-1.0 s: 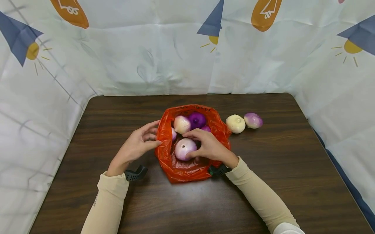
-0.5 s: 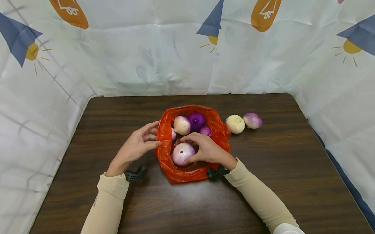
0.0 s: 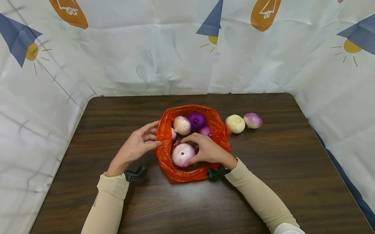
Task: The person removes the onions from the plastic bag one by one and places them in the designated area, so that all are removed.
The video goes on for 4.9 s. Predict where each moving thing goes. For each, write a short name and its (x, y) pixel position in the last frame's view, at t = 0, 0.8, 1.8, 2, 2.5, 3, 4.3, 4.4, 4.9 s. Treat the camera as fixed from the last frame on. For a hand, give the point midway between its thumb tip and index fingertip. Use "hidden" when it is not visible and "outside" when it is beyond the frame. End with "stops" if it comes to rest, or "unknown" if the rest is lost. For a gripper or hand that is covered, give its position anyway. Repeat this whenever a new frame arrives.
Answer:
pale white and lavender onion: (183, 155) (185, 150) (217, 128) (228, 124) (248, 119) (264, 116) (276, 119) (276, 120) (276, 123)
right hand: (176, 155) (180, 150) (214, 127) (225, 122) (246, 117) (262, 115) (274, 119) stops

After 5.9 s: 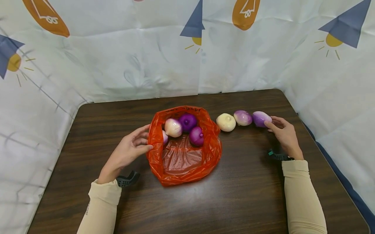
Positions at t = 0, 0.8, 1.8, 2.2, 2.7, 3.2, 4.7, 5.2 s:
right hand: (265, 120) (272, 117) (241, 111) (217, 117) (192, 129) (188, 134) (193, 135) (192, 138)

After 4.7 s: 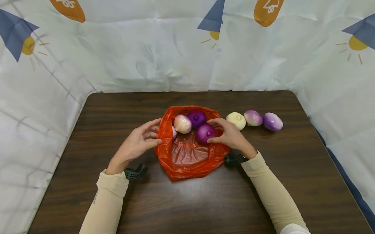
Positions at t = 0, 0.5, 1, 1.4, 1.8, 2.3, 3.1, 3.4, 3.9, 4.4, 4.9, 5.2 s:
round magenta onion: (206, 134) (205, 134) (205, 134) (204, 131) (205, 128) (212, 128) (231, 129) (237, 131) (240, 138) (240, 141) stops
right hand: (201, 133) (200, 135) (201, 134) (201, 132) (203, 129) (210, 127) (229, 128) (234, 130) (238, 137) (237, 140) stops

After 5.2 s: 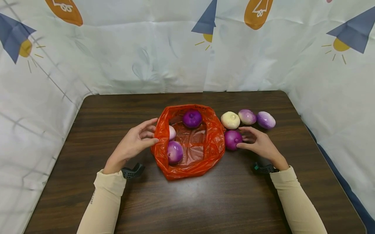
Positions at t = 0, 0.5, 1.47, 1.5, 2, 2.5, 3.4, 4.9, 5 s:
right hand: (234, 138) (237, 136) (217, 124) (216, 124) (190, 126) (174, 137) (166, 149) stops

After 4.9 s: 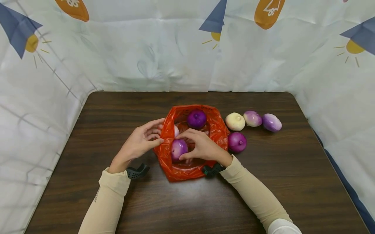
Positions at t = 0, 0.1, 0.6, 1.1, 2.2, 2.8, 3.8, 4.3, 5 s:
two-tone purple and cream onion: (179, 150) (180, 149) (183, 143) (188, 136) (213, 126) (229, 124) (253, 127) (258, 132) (258, 137)
right hand: (172, 150) (172, 149) (177, 144) (184, 136) (211, 125) (229, 123) (253, 127) (258, 131) (257, 135)

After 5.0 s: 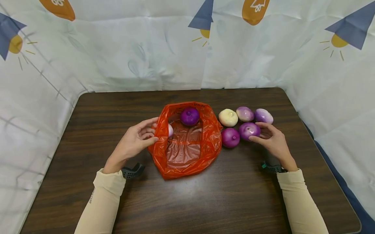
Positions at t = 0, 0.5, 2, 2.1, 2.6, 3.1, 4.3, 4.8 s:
right hand: (249, 131) (249, 130) (240, 117) (236, 116) (207, 116) (184, 118) (161, 132) (160, 131)

